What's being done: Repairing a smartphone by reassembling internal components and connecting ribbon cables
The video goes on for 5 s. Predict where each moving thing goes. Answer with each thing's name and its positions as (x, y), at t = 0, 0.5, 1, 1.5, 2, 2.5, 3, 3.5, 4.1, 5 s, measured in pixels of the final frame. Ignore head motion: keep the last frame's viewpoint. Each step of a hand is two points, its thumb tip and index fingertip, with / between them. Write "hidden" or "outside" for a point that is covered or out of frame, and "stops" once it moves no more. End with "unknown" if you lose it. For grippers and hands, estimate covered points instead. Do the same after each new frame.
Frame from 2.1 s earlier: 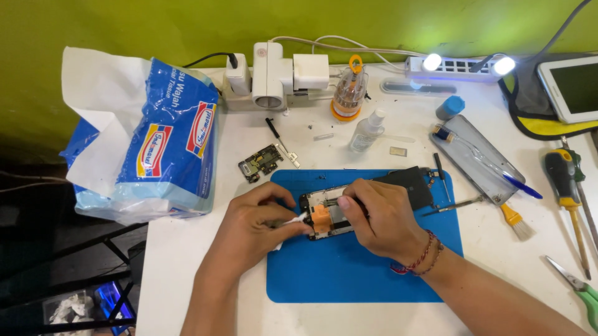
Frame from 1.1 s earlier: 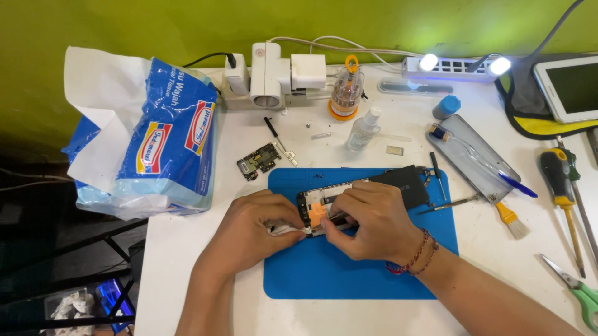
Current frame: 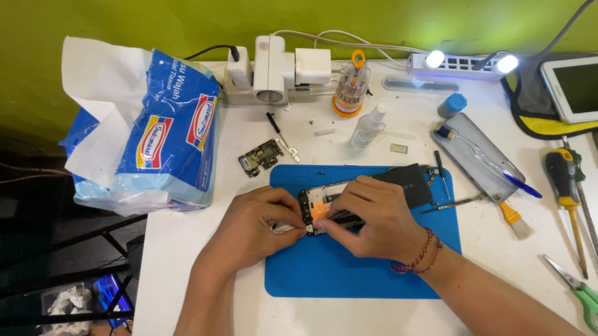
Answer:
opened smartphone frame: (329, 204) (329, 204) (330, 204) (329, 204) (334, 207) (337, 206) (339, 202) (345, 202) stops
crumpled white tissue: (283, 228) (284, 227) (283, 226) (283, 227) (288, 225) (295, 223) (290, 215) (278, 216) (287, 203) (285, 191)
metal tweezers: hidden hidden hidden hidden hidden hidden (351, 197) (362, 201) (440, 137) (409, 110)
left hand: (304, 228)/(306, 227) (303, 229)/(307, 224) (305, 225)/(309, 224) (305, 225)/(309, 224) (309, 226)/(306, 223) (312, 219)/(304, 221) (305, 213)/(304, 199) (264, 172)/(266, 167) (272, 170)/(275, 175) (269, 174)/(273, 180)
right hand: (316, 217)/(330, 216) (316, 217)/(329, 214) (316, 218)/(330, 215) (315, 219)/(331, 216) (324, 206)/(337, 205) (324, 205)/(337, 206) (331, 199)/(344, 198) (377, 194)/(364, 215) (465, 147)/(436, 147) (421, 120)/(416, 106)

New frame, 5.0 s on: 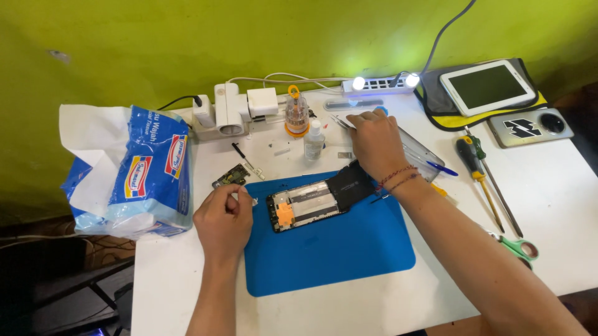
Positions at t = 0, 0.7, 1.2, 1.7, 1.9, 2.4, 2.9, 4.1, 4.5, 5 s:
opened smartphone frame: (306, 205) (306, 206) (307, 205) (307, 206) (308, 206) (305, 221) stops
black phone battery: (350, 186) (364, 182) (368, 180) (368, 181) (371, 184) (360, 194) (350, 203) (324, 212) (316, 217) (317, 220)
left hand: (238, 189)/(242, 193) (244, 186)/(244, 189) (250, 182)/(247, 189) stops
right hand: (354, 129)/(348, 120) (300, 226)/(298, 181) (301, 223)/(300, 185) (302, 224)/(299, 181) (302, 224)/(302, 178) (302, 239)/(300, 185) (357, 221)/(345, 186) (324, 232)/(310, 191) (319, 236)/(302, 194) (321, 236)/(305, 179)

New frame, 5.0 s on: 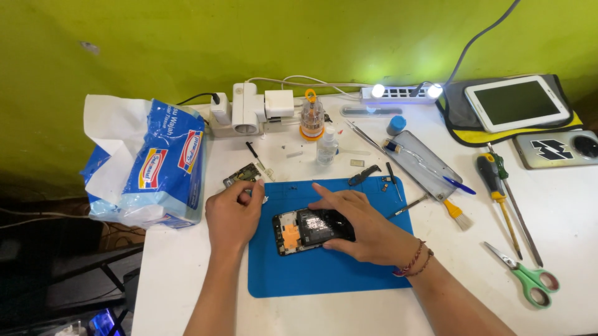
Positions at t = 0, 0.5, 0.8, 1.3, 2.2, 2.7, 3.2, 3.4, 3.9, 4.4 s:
opened smartphone frame: (310, 230) (311, 228) (310, 227) (311, 220) (315, 217) stops
black phone battery: (322, 227) (322, 226) (321, 225) (323, 221) (324, 217) stops
crumpled white tissue: (264, 200) (264, 199) (265, 196) (253, 209) (232, 211) stops
left hand: (257, 182)/(258, 192) (259, 183)/(258, 191) (259, 185)/(257, 190) (269, 188)/(266, 190) (288, 180)/(283, 170) (295, 190)/(289, 186) (299, 191)/(292, 186) (295, 191)/(291, 189) (292, 193)/(290, 192) (293, 195)/(288, 195)
right hand: (325, 243)/(313, 185) (331, 244)/(316, 198) (330, 242)/(316, 200) (323, 249)/(315, 221) (338, 238)/(335, 178) (339, 233)/(332, 190) (323, 243)/(326, 189) stops

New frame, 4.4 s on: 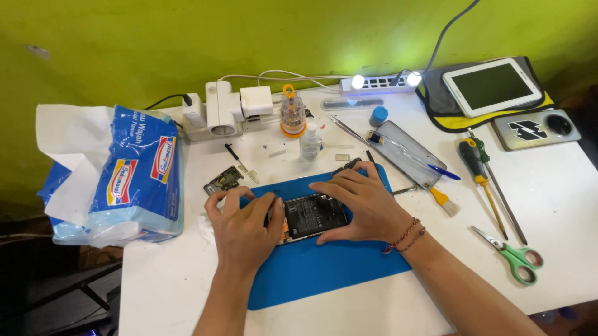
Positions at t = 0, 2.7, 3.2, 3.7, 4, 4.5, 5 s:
opened smartphone frame: (304, 218) (316, 220) (318, 222) (318, 221) (318, 219) (317, 220) (310, 223)
black plastic speaker cover: (349, 166) (349, 166) (349, 166) (343, 172) (344, 174) (337, 173) (306, 201)
left hand: (279, 198)/(273, 199) (334, 246)/(322, 197) (332, 238)/(323, 197) (333, 237)/(322, 195) (332, 237)/(320, 196) (332, 237)/(319, 195) (299, 203)/(293, 192)

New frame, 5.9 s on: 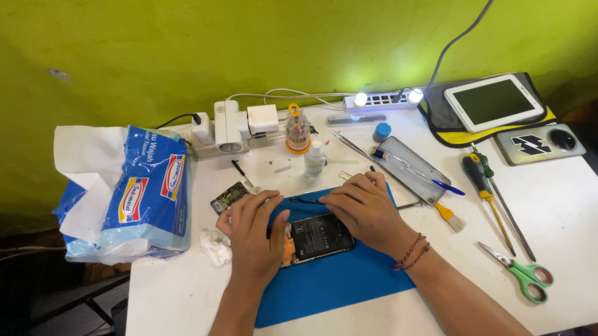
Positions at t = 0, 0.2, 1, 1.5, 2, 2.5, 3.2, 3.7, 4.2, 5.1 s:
opened smartphone frame: (311, 240) (311, 240) (315, 235) (318, 237) (317, 237) (317, 236) (317, 235) (315, 233) (317, 240) (327, 253)
black phone battery: (318, 237) (318, 237) (318, 234) (321, 236) (320, 236) (320, 235) (320, 235) (320, 232) (325, 240) (332, 256)
left hand: (286, 212)/(283, 199) (286, 215)/(279, 200) (325, 250)/(309, 217) (330, 262)/(316, 216) (329, 260)/(315, 216) (327, 260)/(314, 210) (327, 259)/(314, 210) (311, 250)/(298, 195) (284, 235)/(287, 192) (308, 262)/(284, 192)
right hand: (328, 204)/(322, 201) (330, 206)/(322, 203) (359, 202)/(356, 201) (375, 185)/(386, 185) (378, 187)/(383, 182) (379, 183)/(386, 186) (380, 181)/(383, 177) (345, 231)/(347, 192) (330, 266)/(324, 217) (338, 273)/(352, 242)

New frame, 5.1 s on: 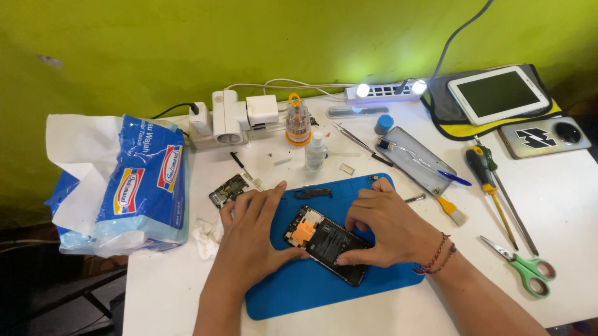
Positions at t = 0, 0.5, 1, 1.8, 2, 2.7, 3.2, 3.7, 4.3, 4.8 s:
phone motherboard: (228, 190) (228, 190) (228, 190) (228, 190) (228, 190) (233, 188) (235, 188) (235, 185) (314, 201) (329, 214)
left hand: (308, 255)/(284, 183) (300, 246)/(279, 217) (297, 237)/(278, 225) (296, 238)/(281, 232) (296, 237)/(281, 233) (235, 202)/(219, 175) (238, 199)/(225, 177) (239, 192)/(223, 173) (311, 218)/(303, 194) (331, 233)/(319, 203)
right hand: (338, 266)/(353, 235) (338, 273)/(357, 255) (335, 239)/(349, 231) (328, 220)/(345, 214) (331, 213)/(340, 207) (340, 198)/(330, 191) (335, 201)/(326, 192) (331, 203)/(323, 190) (335, 210)/(333, 183) (341, 228)/(334, 187)

